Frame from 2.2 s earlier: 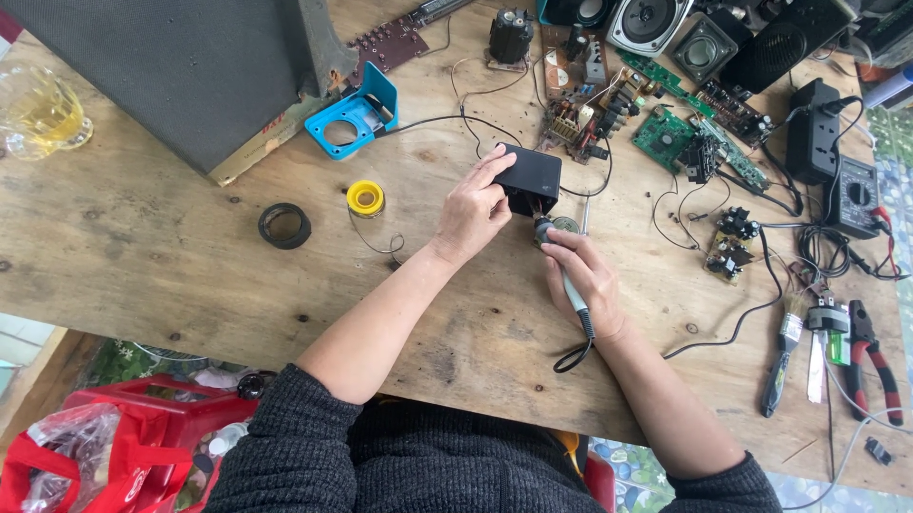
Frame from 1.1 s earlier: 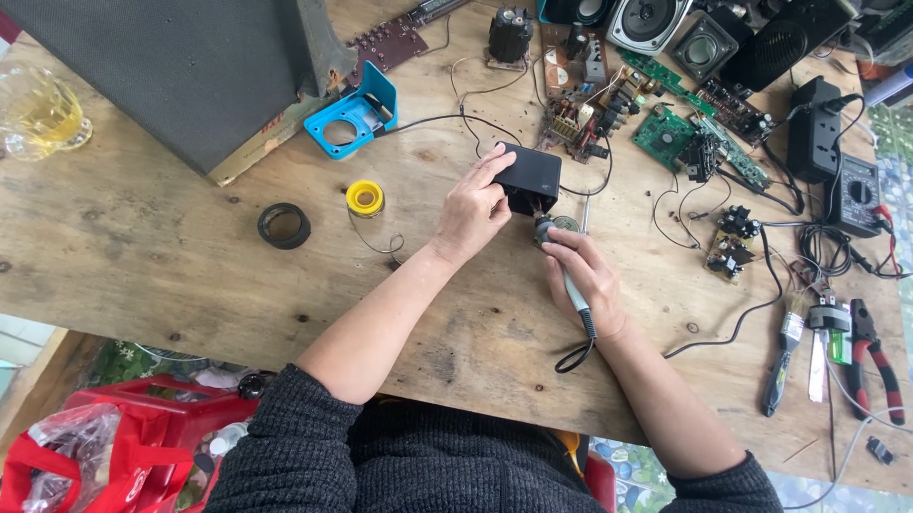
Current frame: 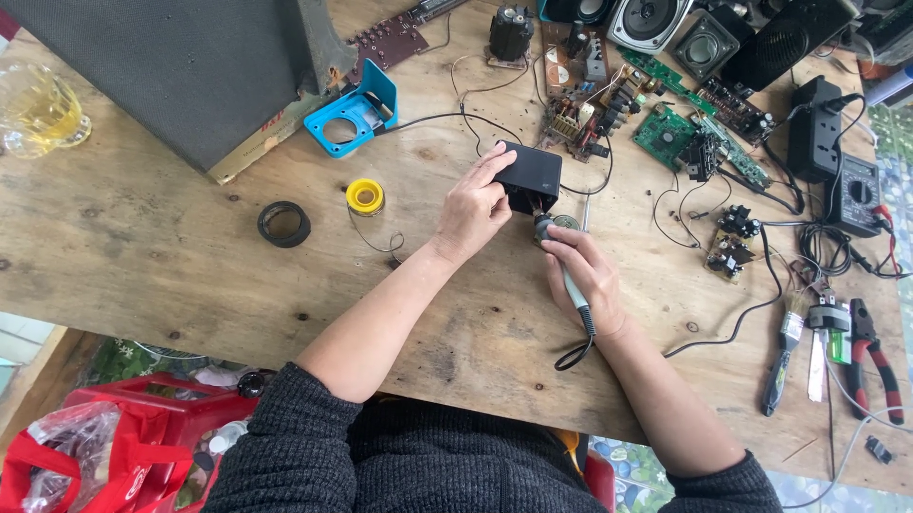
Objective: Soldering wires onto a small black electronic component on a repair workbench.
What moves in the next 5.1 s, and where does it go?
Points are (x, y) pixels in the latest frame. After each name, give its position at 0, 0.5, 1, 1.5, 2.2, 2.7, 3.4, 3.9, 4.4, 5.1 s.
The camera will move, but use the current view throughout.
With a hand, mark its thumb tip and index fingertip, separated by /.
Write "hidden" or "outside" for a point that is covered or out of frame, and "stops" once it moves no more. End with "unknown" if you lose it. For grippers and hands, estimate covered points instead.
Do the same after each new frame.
grey and white soldering iron: (568, 278) (566, 278) (566, 279) (568, 280) (570, 279) (568, 278) (568, 278) (568, 279) (568, 274) (595, 271)
right hand: (550, 253)/(542, 244) (549, 254)/(542, 244) (547, 255)/(542, 246) (548, 256)/(541, 246) (551, 254)/(545, 243) (547, 253)/(543, 243) (549, 255)/(543, 242) (550, 254)/(543, 244) (548, 254)/(543, 238) (574, 248)/(566, 240)

